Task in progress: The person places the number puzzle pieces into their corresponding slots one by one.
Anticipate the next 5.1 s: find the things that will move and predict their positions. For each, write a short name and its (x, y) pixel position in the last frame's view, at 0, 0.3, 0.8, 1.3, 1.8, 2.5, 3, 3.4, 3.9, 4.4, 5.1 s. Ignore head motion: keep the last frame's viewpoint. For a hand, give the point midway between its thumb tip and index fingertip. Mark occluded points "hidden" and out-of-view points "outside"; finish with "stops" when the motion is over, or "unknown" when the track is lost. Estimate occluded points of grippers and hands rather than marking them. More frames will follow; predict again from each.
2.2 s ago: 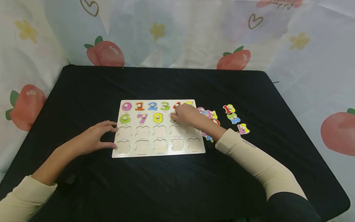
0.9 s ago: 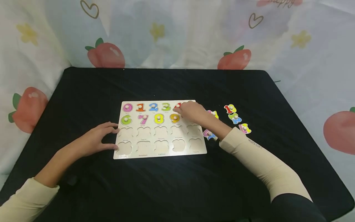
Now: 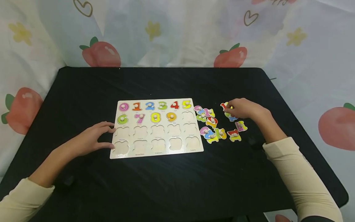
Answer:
blue and pink number 10 puzzle piece: (200, 110) (200, 110) (200, 110) (199, 111) (197, 110) (187, 115) stops
right hand: (232, 112) (236, 113) (229, 108) (207, 110) (204, 110) (197, 116) (196, 117) (204, 109) (220, 105) (235, 106) (240, 136)

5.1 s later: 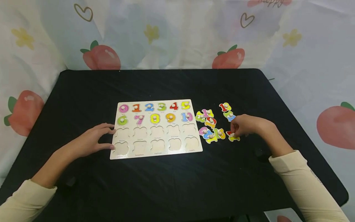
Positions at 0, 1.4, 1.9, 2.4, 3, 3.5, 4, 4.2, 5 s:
yellow and red number 11 puzzle piece: (233, 136) (210, 124) (203, 120) (197, 123) (182, 124) (161, 131) (142, 136) (135, 137) (124, 137)
right hand: (239, 135) (218, 124) (211, 123) (204, 123) (191, 124) (170, 132) (149, 133) (143, 134) (132, 133)

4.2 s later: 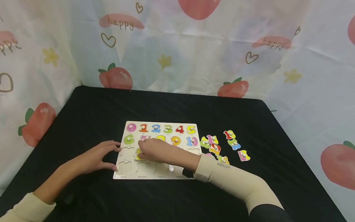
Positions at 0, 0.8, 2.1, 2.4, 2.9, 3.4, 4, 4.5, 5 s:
yellow and red number 11 puzzle piece: (140, 154) (129, 153) stops
green and blue number 12 puzzle piece: (234, 144) (234, 144) (234, 144) (234, 144) (234, 144) (234, 144) (231, 141) (206, 141) (179, 147)
right hand: (148, 152) (137, 151) (170, 143) (191, 135) (236, 140) (246, 146) (239, 142) (213, 140) (186, 147)

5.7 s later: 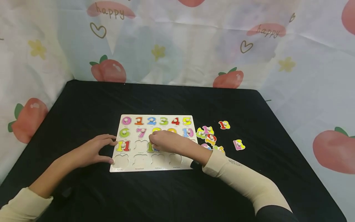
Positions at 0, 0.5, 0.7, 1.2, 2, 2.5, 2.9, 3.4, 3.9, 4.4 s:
green and blue number 12 puzzle piece: (153, 147) (143, 147) stops
right hand: (160, 144) (151, 143) (148, 143) (150, 143) (184, 133) (214, 128) (226, 132) (230, 132) (211, 130) (209, 131)

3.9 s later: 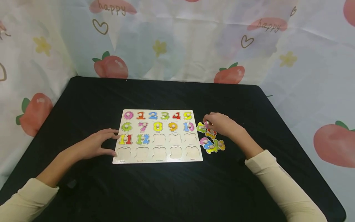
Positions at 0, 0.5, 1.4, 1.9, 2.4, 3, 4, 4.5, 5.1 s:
yellow and green number 13 puzzle piece: (201, 128) (201, 126) (189, 130) (166, 140) (158, 140) stops
pink and yellow number 14 puzzle piece: (209, 126) (209, 126) (209, 126) (209, 126) (209, 126) (209, 126) (209, 126) (209, 128) (191, 133)
right hand: (211, 125) (209, 126) (199, 130) (174, 138) (167, 139) (172, 131) (223, 122) (216, 127) (197, 136)

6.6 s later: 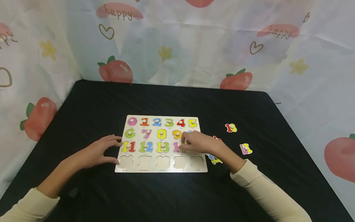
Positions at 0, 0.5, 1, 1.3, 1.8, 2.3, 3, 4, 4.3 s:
orange and red number 15 puzzle piece: (217, 139) (216, 142) (212, 140) (203, 144) (194, 147) stops
green and orange number 16 puzzle piece: (225, 156) (225, 156) (225, 156) (225, 156) (225, 156) (225, 156) (225, 156) (221, 143) (199, 147)
right hand: (188, 147) (220, 140) (220, 139) (211, 144) (202, 149) (201, 149) (226, 142) (230, 144) (208, 148)

